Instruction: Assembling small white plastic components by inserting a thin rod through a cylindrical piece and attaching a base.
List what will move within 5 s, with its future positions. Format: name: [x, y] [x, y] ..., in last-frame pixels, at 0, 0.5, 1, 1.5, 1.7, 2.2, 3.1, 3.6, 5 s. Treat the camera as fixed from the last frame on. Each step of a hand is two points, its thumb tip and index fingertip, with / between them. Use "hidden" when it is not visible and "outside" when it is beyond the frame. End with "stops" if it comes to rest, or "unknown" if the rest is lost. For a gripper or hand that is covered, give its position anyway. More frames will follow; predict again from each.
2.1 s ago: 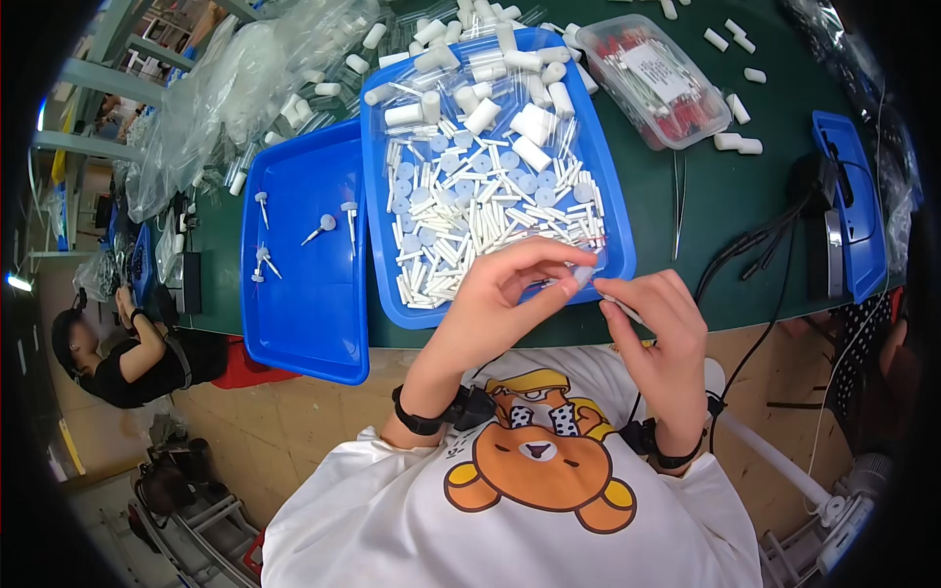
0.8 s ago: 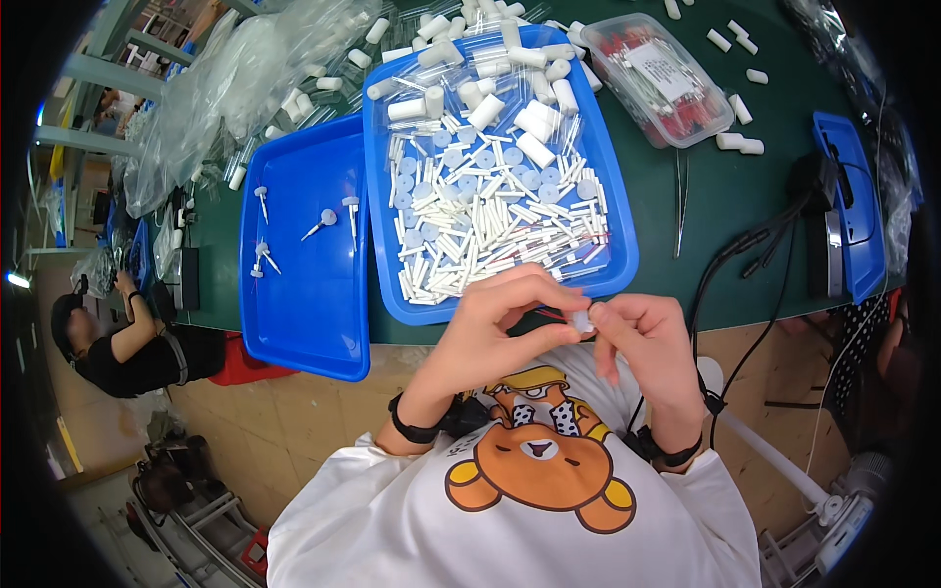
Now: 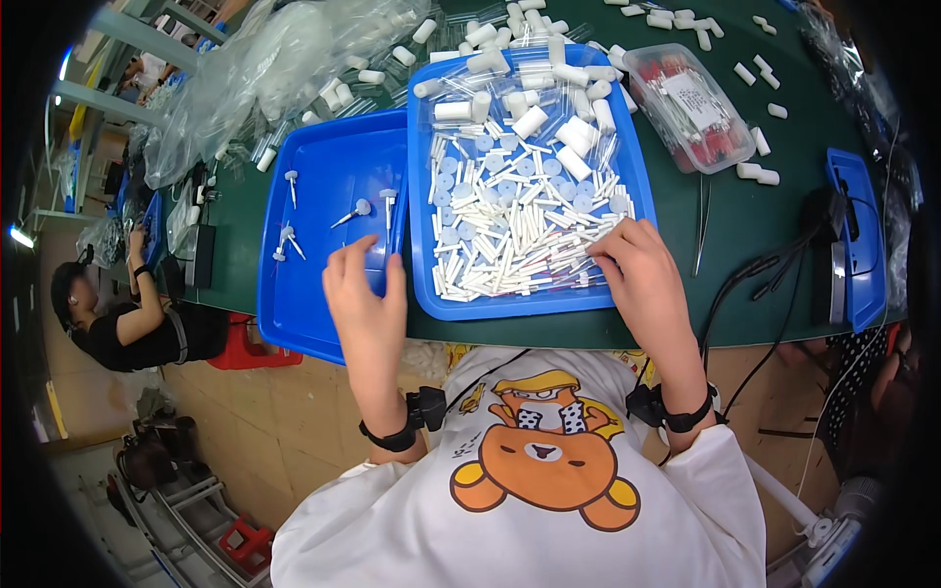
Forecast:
pale blue round base: [449, 280] [375, 257] stops
pale blue round base: hidden hidden [591, 218] [604, 255] [608, 266] [615, 279] [616, 286] [613, 307] [630, 292]
thin rod with red wires: hidden hidden [672, 245] [696, 286] [689, 281] [693, 276] [663, 311] [653, 316] [640, 330]
left hand: [390, 259]/[373, 240] [573, 218]/[579, 199] [596, 233]/[596, 203] [611, 280]/[606, 234] [611, 293]/[612, 249] [616, 309]/[621, 260] [613, 316]/[621, 269] [607, 327]/[617, 295] [559, 256]/[552, 231]
right hand: [608, 263]/[600, 248] [609, 265]/[601, 250] [661, 243]/[655, 226] [671, 284]/[673, 269] [666, 281]/[669, 264] [672, 276]/[675, 258] [637, 310]/[649, 290] [634, 314]/[641, 303] [629, 305]/[624, 266]

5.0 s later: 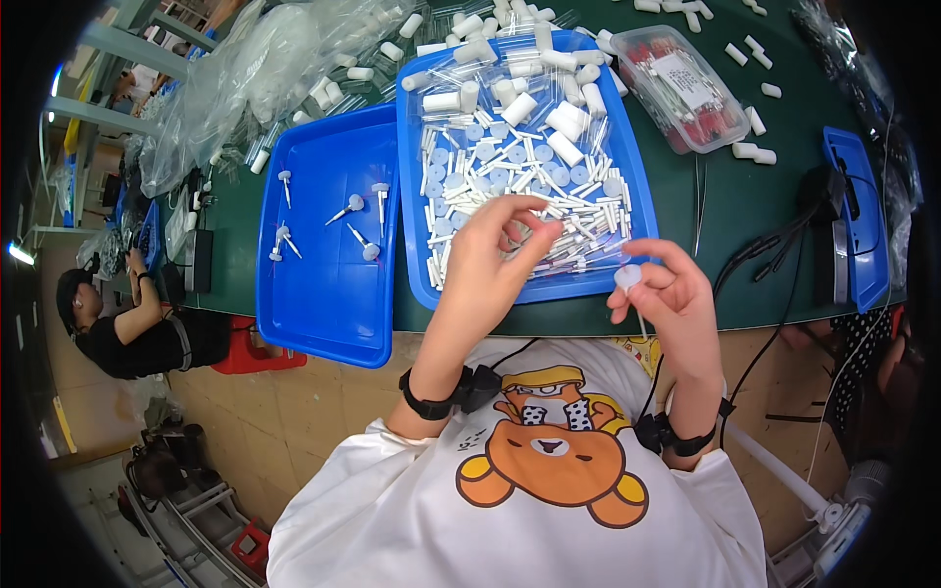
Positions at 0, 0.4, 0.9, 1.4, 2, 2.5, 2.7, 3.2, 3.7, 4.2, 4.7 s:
pale blue round base: [628, 276] [666, 249] [659, 248] [671, 228] [659, 231] [630, 245] [631, 246] [636, 247] [636, 249] stops
thin rod with red wires: [640, 315] [664, 290] [637, 284] [632, 240] [620, 246] [601, 261] stops
small white sleeve tube: hidden hidden hidden [575, 245] [591, 255] [588, 267] [589, 265] [600, 257] [603, 261] [606, 262] [596, 264]
left hand: [555, 242]/[547, 217] [526, 222]/[518, 217] [529, 221]/[525, 215] [564, 258]/[567, 244] [574, 271]/[578, 257] [591, 274]/[591, 262] [591, 273]/[594, 262] [587, 272]/[591, 263] [588, 275]/[593, 267] [587, 274]/[596, 267] [590, 274]/[590, 258]
right hand: [627, 290]/[621, 250] [663, 261]/[653, 230] [654, 262]/[649, 235] [663, 248]/[669, 213] [650, 256]/[658, 218] [633, 269]/[627, 235] [634, 271]/[627, 236] [625, 276]/[641, 248] [623, 275]/[642, 252] stops

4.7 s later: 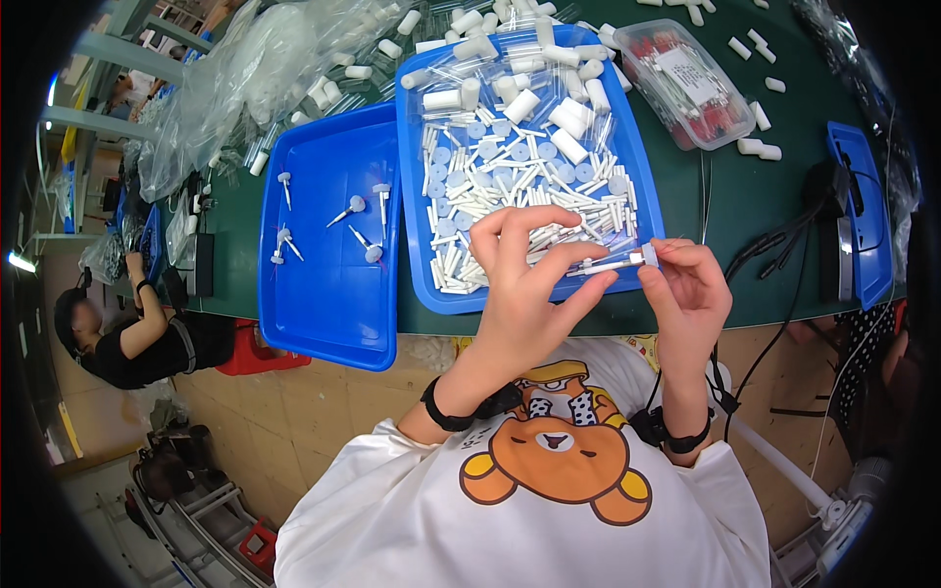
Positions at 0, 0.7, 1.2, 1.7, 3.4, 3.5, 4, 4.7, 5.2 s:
pale blue round base: [648, 256] [634, 261] [357, 212] [356, 248] stops
thin rod with red wires: [615, 265] [604, 267] [349, 230] [357, 274] stops
small white sleeve tube: [603, 268] [599, 268] [348, 235] [357, 275] stops
thin rod with red wires: hidden hidden hidden hidden [601, 247] [600, 246] [597, 250] [583, 259] [582, 259]
left hand: [596, 274]/[596, 259] [577, 281]/[576, 271] [345, 247]/[338, 247] [373, 269]/[353, 265] [543, 279]/[544, 266] [543, 279]/[545, 266] [554, 286]/[554, 273] [553, 280]/[554, 268] [558, 273]/[557, 259]
right hand: [634, 277]/[655, 253] [619, 280]/[638, 247] [641, 257]/[650, 232] [590, 266]/[592, 255] [610, 258]/[609, 225] [608, 258]/[608, 224] [598, 259]/[601, 231] [582, 260]/[572, 245] [587, 265]/[571, 241]

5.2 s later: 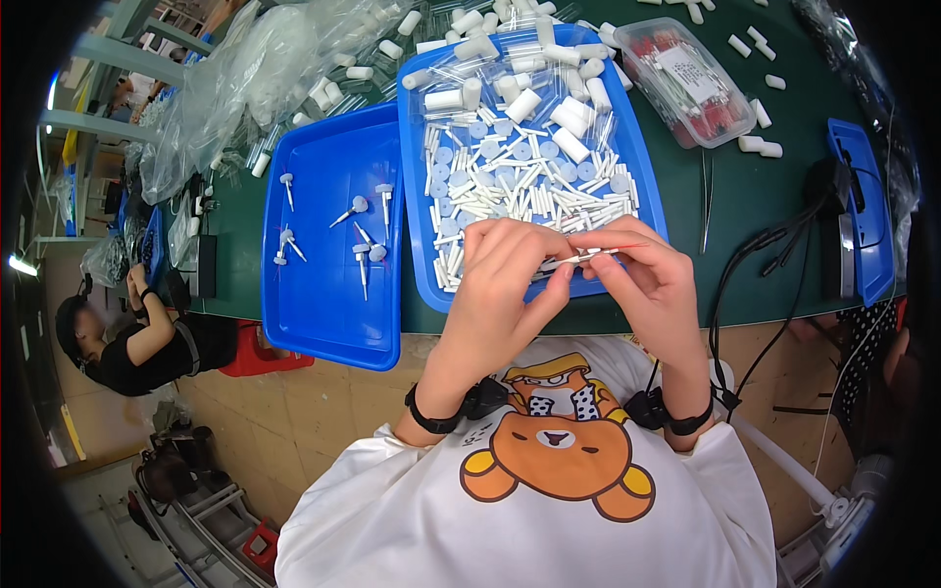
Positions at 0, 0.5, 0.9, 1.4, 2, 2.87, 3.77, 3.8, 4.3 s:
thin rod with red wires: [585, 257] [590, 256] [590, 260] [613, 256] [696, 251] [684, 276] [653, 272] [652, 272] [644, 284]
small white sleeve tube: [566, 262] [574, 261] [577, 263] [602, 259] [693, 259] [689, 282] [663, 276] [662, 275] [655, 287]
pale blue round base: hidden hidden hidden hidden hidden [616, 218] [621, 253] [621, 258] [611, 278]
left hand: [561, 272]/[560, 258] [568, 272]/[565, 258] [570, 271]/[568, 261] [584, 271]/[584, 260] [615, 211]/[621, 188] [603, 219]/[620, 197] [611, 261]/[625, 240] [611, 264]/[624, 242] [603, 294]/[613, 263]
right hand: [590, 263]/[573, 240] [596, 265]/[581, 236] [595, 268]/[584, 241] [623, 264]/[618, 237] [702, 238]/[691, 213] [669, 262]/[667, 237] [641, 275]/[644, 255] [642, 276]/[645, 257] [629, 286]/[625, 275]

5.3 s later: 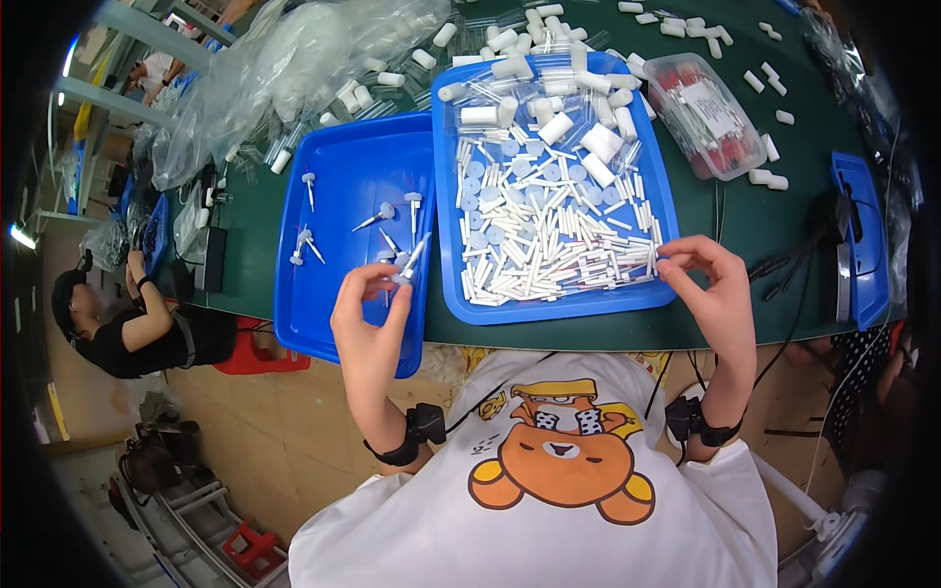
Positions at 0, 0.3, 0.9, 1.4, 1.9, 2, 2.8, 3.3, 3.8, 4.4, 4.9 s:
thin rod with red wires: [415, 256] [383, 280] [393, 263] stops
small white sleeve tube: [416, 253] [384, 277] [391, 259] stops
pale blue round base: [401, 279] [377, 297] [401, 281] stops
thin rod with red wires: hidden hidden hidden [693, 267] [709, 260] [714, 261] [706, 259] [732, 272] [730, 273] [730, 281] [731, 302]
pale blue round base: hidden hidden hidden hidden hidden hidden hidden [648, 256] [655, 270] [657, 276] [654, 285]
left hand: [406, 290]/[395, 273] [382, 303]/[371, 293] [504, 249]/[499, 234] [617, 229]/[616, 207] [621, 229]/[621, 201] [617, 228]/[619, 200] [601, 228]/[616, 206] [643, 273]/[647, 237] [646, 286]/[648, 249] [651, 295]/[652, 258] [645, 299]/[648, 260]
right hand: [662, 269]/[662, 259] [637, 282]/[637, 270] [649, 285]/[639, 271] [683, 280]/[680, 264] [691, 276]/[688, 260] [693, 275]/[691, 259] [686, 276]/[684, 258] [697, 279]/[707, 255] [692, 282]/[706, 256] [693, 288]/[707, 263] [692, 302]/[707, 280]

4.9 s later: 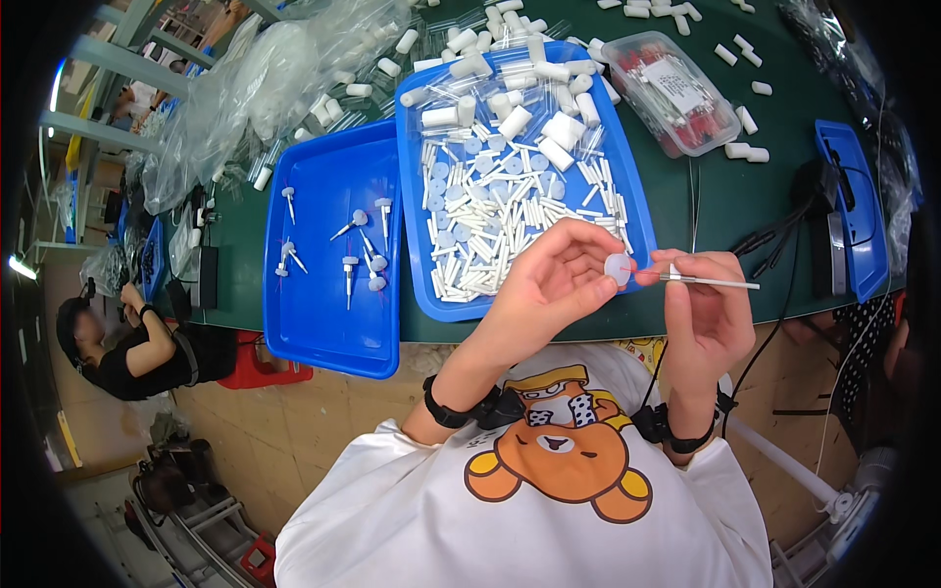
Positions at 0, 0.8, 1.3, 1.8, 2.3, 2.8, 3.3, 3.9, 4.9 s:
thin rod with red wires: [703, 281] [714, 314] [704, 339] [697, 346] [693, 355] [671, 345] [666, 328] [657, 320] [629, 288]
pale blue round base: [617, 269] [625, 299] [622, 307] [616, 306] [620, 300] [630, 315] [617, 317] [614, 312] [587, 286]
left hand: [609, 285]/[610, 245] [614, 318]/[629, 273] [608, 315]/[623, 281] [605, 318]/[626, 284] [611, 321]/[627, 279] [614, 341]/[632, 289] [607, 343]/[615, 307] [605, 332]/[612, 299] [583, 308]/[587, 275]
right hand: [662, 285]/[674, 260] [674, 309]/[686, 290] [663, 332]/[679, 316] [657, 336]/[672, 322] [653, 339]/[669, 326] [638, 333]/[653, 316] [632, 331]/[642, 311] [626, 331]/[630, 308] [602, 300]/[595, 279]

